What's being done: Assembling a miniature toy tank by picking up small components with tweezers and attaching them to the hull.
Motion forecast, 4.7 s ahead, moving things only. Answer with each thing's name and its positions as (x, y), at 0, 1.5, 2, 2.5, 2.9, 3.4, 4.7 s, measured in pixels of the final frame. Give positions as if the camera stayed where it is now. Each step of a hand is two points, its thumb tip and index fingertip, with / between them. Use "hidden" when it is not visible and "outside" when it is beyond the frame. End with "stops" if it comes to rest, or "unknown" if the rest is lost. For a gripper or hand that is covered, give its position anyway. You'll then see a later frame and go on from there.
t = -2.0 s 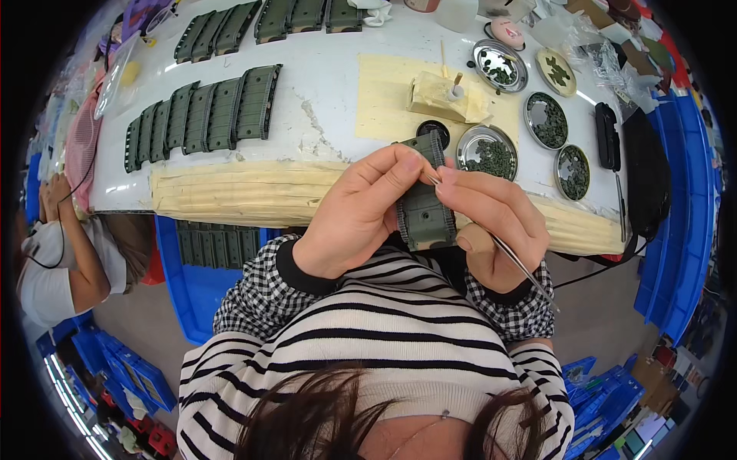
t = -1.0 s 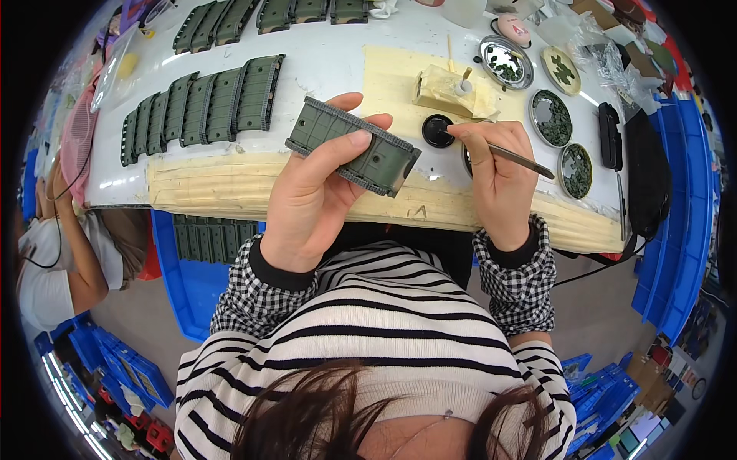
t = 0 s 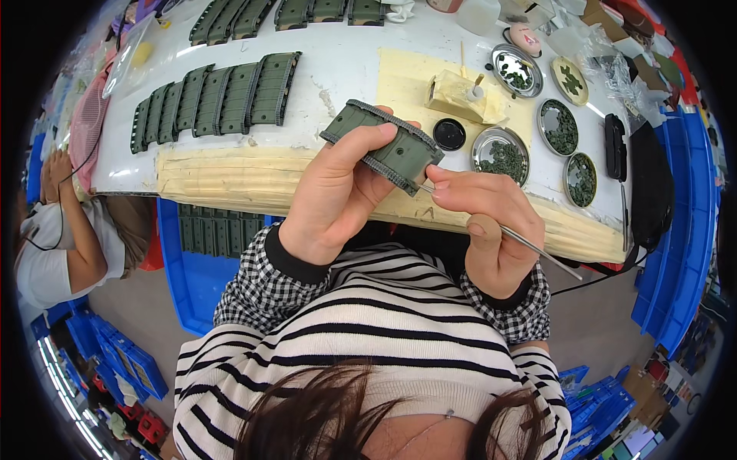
green camouflage toy tank hull: (383, 146) (420, 138) (434, 168) (434, 170) (432, 208) (424, 166) (331, 230)
metal tweezers: (504, 230) (483, 182) (476, 220) (475, 221) (502, 209) (538, 197) (538, 251)
left hand: (382, 126)/(389, 111) (396, 136)/(441, 142) (422, 168)/(445, 171) (419, 155)/(440, 166) (409, 225)/(452, 214) (420, 178)/(425, 132) (332, 179)/(373, 247)
right hand: (448, 218)/(442, 191) (406, 170)/(473, 131) (385, 194)/(477, 178) (388, 192)/(473, 188) (434, 238)/(478, 179) (578, 227)/(532, 121) (469, 241)/(473, 203)

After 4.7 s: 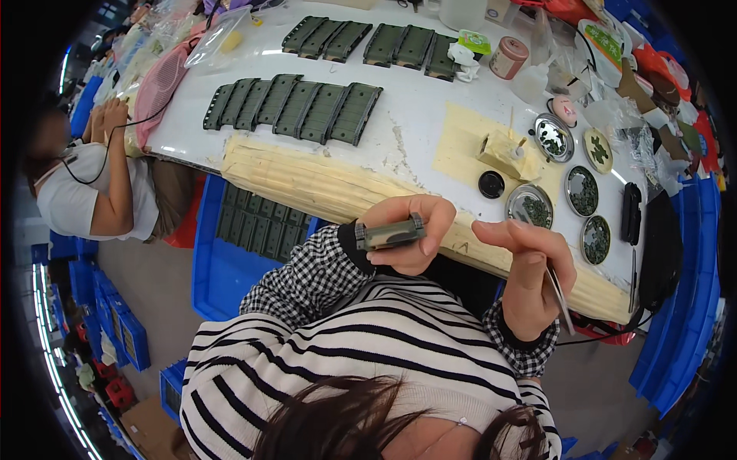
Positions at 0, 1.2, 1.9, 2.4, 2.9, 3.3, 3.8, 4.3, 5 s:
green camouflage toy tank hull: (390, 235) (459, 200) (451, 197) (451, 197) (452, 196) (450, 197) (454, 194) (453, 163) (454, 183)
metal tweezers: (549, 273) (529, 241) (525, 292) (525, 293) (526, 293) (526, 291) (531, 286) (560, 291) (553, 290)
left hand: (401, 194)/(421, 255) (413, 168)/(486, 194) (430, 227)/(461, 159) (430, 236)/(463, 163) (428, 235)/(461, 162) (426, 234)/(460, 164) (424, 217)/(462, 156) (393, 143)/(483, 157) (399, 165)/(477, 173)
right hand: (497, 260)/(504, 230) (475, 208)/(512, 212) (480, 282)/(500, 257) (482, 284)/(499, 255) (488, 278)/(496, 256) (488, 277)/(494, 254) (489, 291)/(509, 250) (505, 301)/(532, 235) (495, 280)/(530, 230)

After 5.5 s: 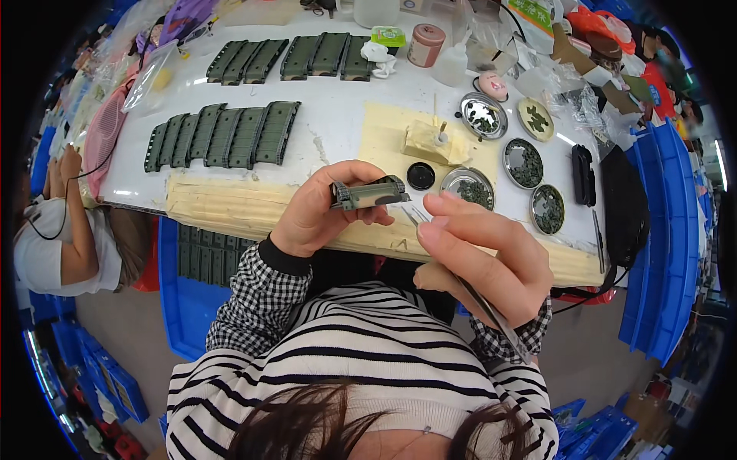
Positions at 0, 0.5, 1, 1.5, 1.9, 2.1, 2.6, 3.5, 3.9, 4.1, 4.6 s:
green camouflage toy tank hull: (368, 193) (377, 199) (377, 199) (377, 195) (378, 187) (384, 191) (389, 196) (388, 200) (382, 198) (386, 200) (378, 213)
metal tweezers: (466, 285) (467, 280) (465, 276) (457, 278) (513, 257) (505, 261) (484, 282) (476, 285) (513, 280) (497, 281) (500, 272)
left hand: (308, 186)/(384, 176) (332, 188)/(384, 176) (333, 195)/(382, 178) (328, 183)/(385, 179) (329, 164)/(404, 167) (328, 171)/(406, 174) (339, 189)/(400, 177) (336, 193)/(394, 182) (331, 174)/(408, 185) (338, 178)/(414, 185) (362, 245)/(390, 177)
right hand: (417, 273)/(422, 228) (419, 268)/(424, 224) (421, 263)/(425, 223) (414, 259)/(420, 218) (449, 255)/(472, 205) (436, 256)/(458, 209) (429, 264)/(434, 219) (428, 265)/(434, 227) (458, 282)/(474, 236) (444, 274)/(452, 231) (461, 273)/(461, 234)

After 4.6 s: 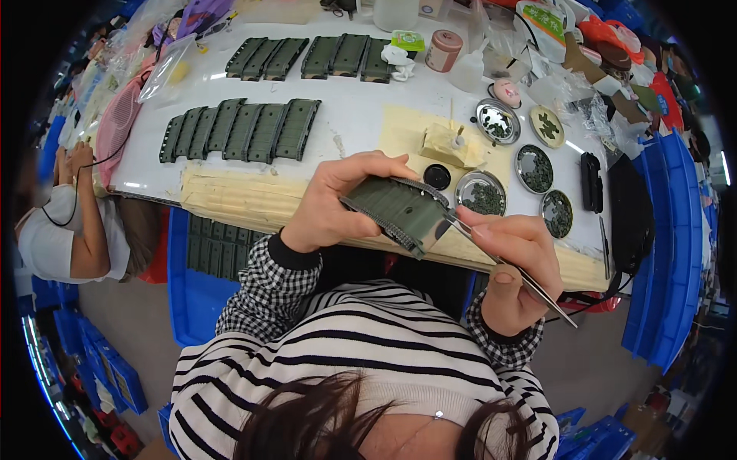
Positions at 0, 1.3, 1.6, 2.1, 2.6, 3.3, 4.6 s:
green camouflage toy tank hull: (397, 212) (394, 209) (394, 208) (410, 187) (401, 172) (410, 189) (423, 212)
metal tweezers: (512, 269) (503, 270) (502, 270) (548, 232) (546, 238) (535, 196) (493, 184)
left hand: (383, 241)/(408, 177) (379, 237)/(403, 173) (378, 230)/(403, 174) (360, 195)/(416, 165) (344, 154)/(435, 168) (367, 167)/(441, 190) (393, 187)/(459, 205)
right hand: (476, 269)/(477, 232) (460, 269)/(462, 234) (456, 273)/(460, 232) (512, 226)/(512, 182) (524, 234)/(506, 193) (508, 151)/(507, 140) (459, 158)/(459, 149)

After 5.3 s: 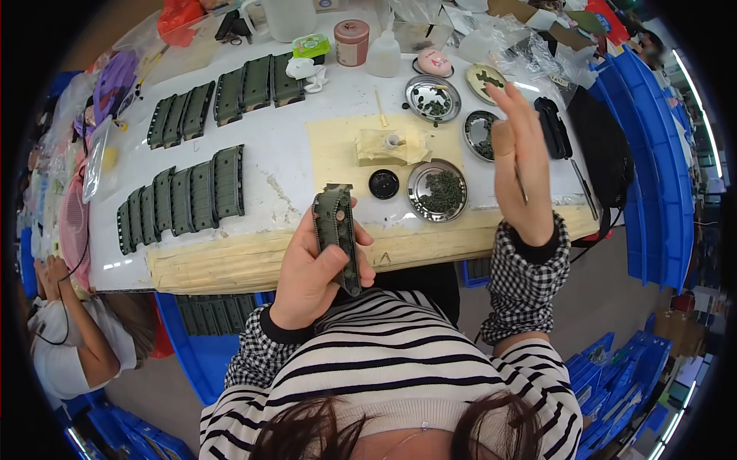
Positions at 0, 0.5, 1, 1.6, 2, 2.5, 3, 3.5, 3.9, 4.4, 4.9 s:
green camouflage toy tank hull: (336, 236) (343, 232) (351, 231) (359, 232) (358, 230) (344, 234) (353, 235) (361, 233) (363, 233) (356, 231) (357, 225)
metal tweezers: (518, 172) (482, 119) (485, 140) (489, 176) (491, 210) (445, 271) (435, 276) (427, 248) (414, 261) (481, 241) (538, 170)
left hand: (338, 242)/(349, 199) (343, 230)/(347, 204) (359, 239)/(353, 207) (365, 244)/(360, 209) (369, 237)/(342, 178) (355, 233)/(357, 201) (359, 236)/(374, 233) (366, 244)/(310, 178) (363, 245)/(315, 184) (366, 234)/(316, 170) (369, 229)/(335, 162)
right hand: (497, 125)/(495, 94) (472, 127)/(477, 120) (475, 120)/(480, 118) (505, 128)/(502, 114) (417, 209)/(418, 197) (400, 231)/(400, 219) (385, 243)/(386, 229) (400, 202)/(394, 192) (407, 217)/(395, 193) (453, 198)/(459, 174) (527, 169)/(531, 168)

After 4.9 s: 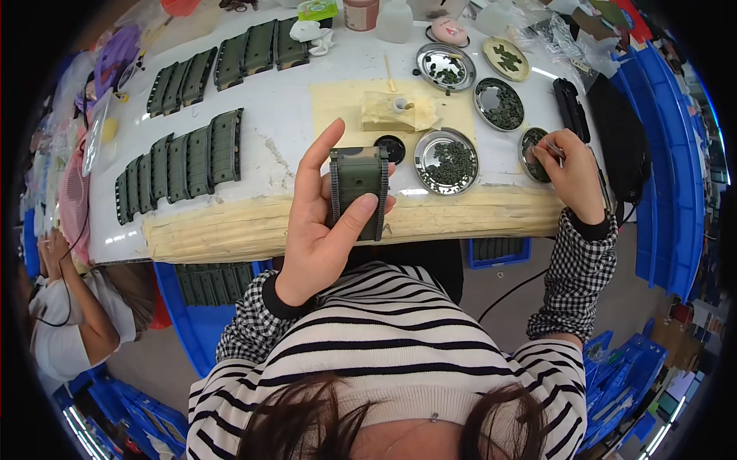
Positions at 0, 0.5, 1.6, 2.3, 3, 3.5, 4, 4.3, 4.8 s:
green camouflage toy tank hull: (358, 192) (364, 190) (360, 200) (367, 206) (349, 196) (359, 216) (360, 223) (357, 213) (338, 194)
metal tweezers: (554, 152) (510, 199) (420, 221) (421, 240) (465, 140) (491, 172) (484, 171) (498, 144) (488, 188)
thin glue applicator stick: hidden hidden hidden hidden (413, 105) (405, 135) (390, 147) (416, 109) (403, 147)
left hand: (370, 196)/(337, 124) (387, 194)/(398, 184) (369, 212)/(342, 134) (376, 219)/(352, 142) (341, 171)/(361, 144) (338, 167)/(388, 153) (336, 172)/(390, 160) (320, 169)/(376, 152) (367, 204)/(330, 133)
right hand: (543, 150)/(547, 149) (502, 162)/(498, 146) (376, 172)/(375, 155) (387, 190)/(375, 168) (430, 113)/(429, 93) (424, 127)/(422, 113) (418, 132)/(406, 128) (437, 102)/(433, 96) (421, 131)/(421, 117)

